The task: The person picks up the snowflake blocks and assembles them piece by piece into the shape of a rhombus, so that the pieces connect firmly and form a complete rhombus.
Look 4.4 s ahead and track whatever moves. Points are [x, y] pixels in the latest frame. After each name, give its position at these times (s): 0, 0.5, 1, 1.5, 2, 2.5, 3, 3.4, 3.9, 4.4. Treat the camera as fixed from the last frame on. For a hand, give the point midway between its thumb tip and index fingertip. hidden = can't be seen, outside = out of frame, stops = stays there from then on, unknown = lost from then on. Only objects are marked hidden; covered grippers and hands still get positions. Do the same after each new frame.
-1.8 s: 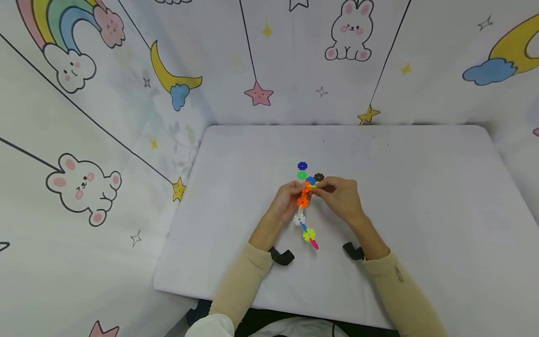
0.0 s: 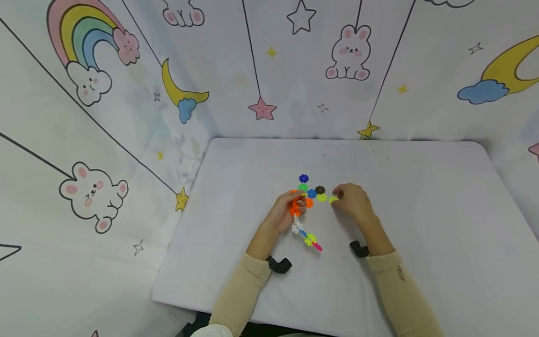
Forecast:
yellow snowflake block: [334, 198] [336, 201] [336, 201] [334, 194] [332, 193] [324, 196] [319, 197] stops
right hand: [337, 200] [340, 203] [341, 202] [338, 195] [336, 194] [329, 197] [324, 199] stops

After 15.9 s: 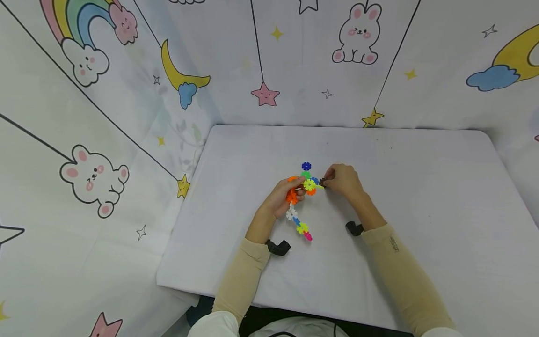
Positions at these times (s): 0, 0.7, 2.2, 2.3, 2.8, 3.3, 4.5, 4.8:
brown snowflake block: [324, 180] [326, 181] [323, 183] [323, 183] [320, 186] stops

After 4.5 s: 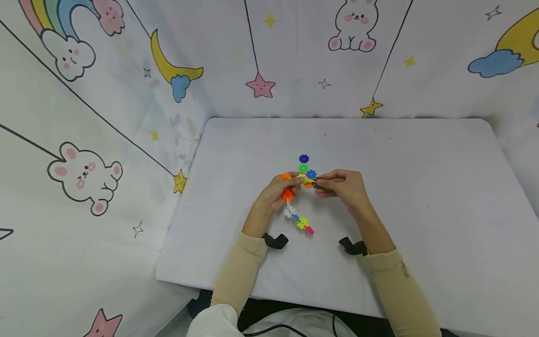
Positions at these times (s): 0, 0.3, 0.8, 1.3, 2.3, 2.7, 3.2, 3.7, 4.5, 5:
multicolored snowflake block chain: [288, 195] [287, 192] [288, 186] [286, 185] [284, 185] [284, 184] [283, 184] [283, 184] [279, 182] [278, 185]
yellow snowflake block: [303, 179] [303, 175] [303, 170] [302, 171] [301, 171] [300, 171] [300, 171] [300, 170] [296, 167] [294, 170]
yellow snowflake block: [309, 182] [310, 178] [312, 172] [311, 175] [310, 176] [309, 175] [308, 174] [309, 173] [304, 169] [302, 171]
brown snowflake block: [317, 183] [318, 180] [319, 176] [319, 178] [317, 178] [317, 177] [317, 177] [316, 176] [312, 172] [310, 173]
orange snowflake block: [308, 185] [308, 185] [308, 185] [308, 185] [307, 183] [308, 183] [308, 183] [311, 185] [324, 170] [322, 172]
left hand: [305, 177] [304, 175] [302, 173] [299, 173] [297, 173] [297, 173] [296, 172] [295, 172] [293, 166] [291, 168]

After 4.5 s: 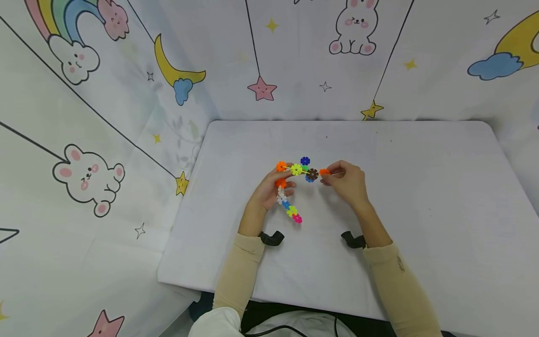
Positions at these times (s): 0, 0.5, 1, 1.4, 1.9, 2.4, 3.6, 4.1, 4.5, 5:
multicolored snowflake block chain: [280, 183] [279, 187] [278, 187] [280, 188] [283, 191] [286, 197] [289, 215] [290, 212] [288, 209] [287, 207]
yellow snowflake block: [296, 169] [295, 172] [292, 172] [294, 172] [293, 173] [298, 177] [292, 193] [292, 190] [290, 187] [286, 185]
yellow snowflake block: [305, 171] [303, 173] [301, 172] [302, 171] [302, 171] [306, 174] [298, 188] [297, 184] [295, 181] [290, 178]
brown snowflake block: [312, 174] [311, 175] [308, 174] [310, 172] [311, 171] [313, 173] [304, 183] [303, 180] [300, 175] [295, 172]
orange snowflake block: [324, 172] [323, 174] [318, 178] [317, 178] [318, 177] [320, 176] [312, 185] [312, 181] [309, 175] [304, 172]
left hand: [294, 168] [292, 170] [291, 169] [293, 168] [293, 167] [300, 172] [303, 181] [303, 178] [299, 174] [294, 171]
right hand: [327, 174] [325, 176] [320, 181] [319, 181] [319, 179] [322, 178] [315, 186] [313, 183] [312, 179] [315, 219]

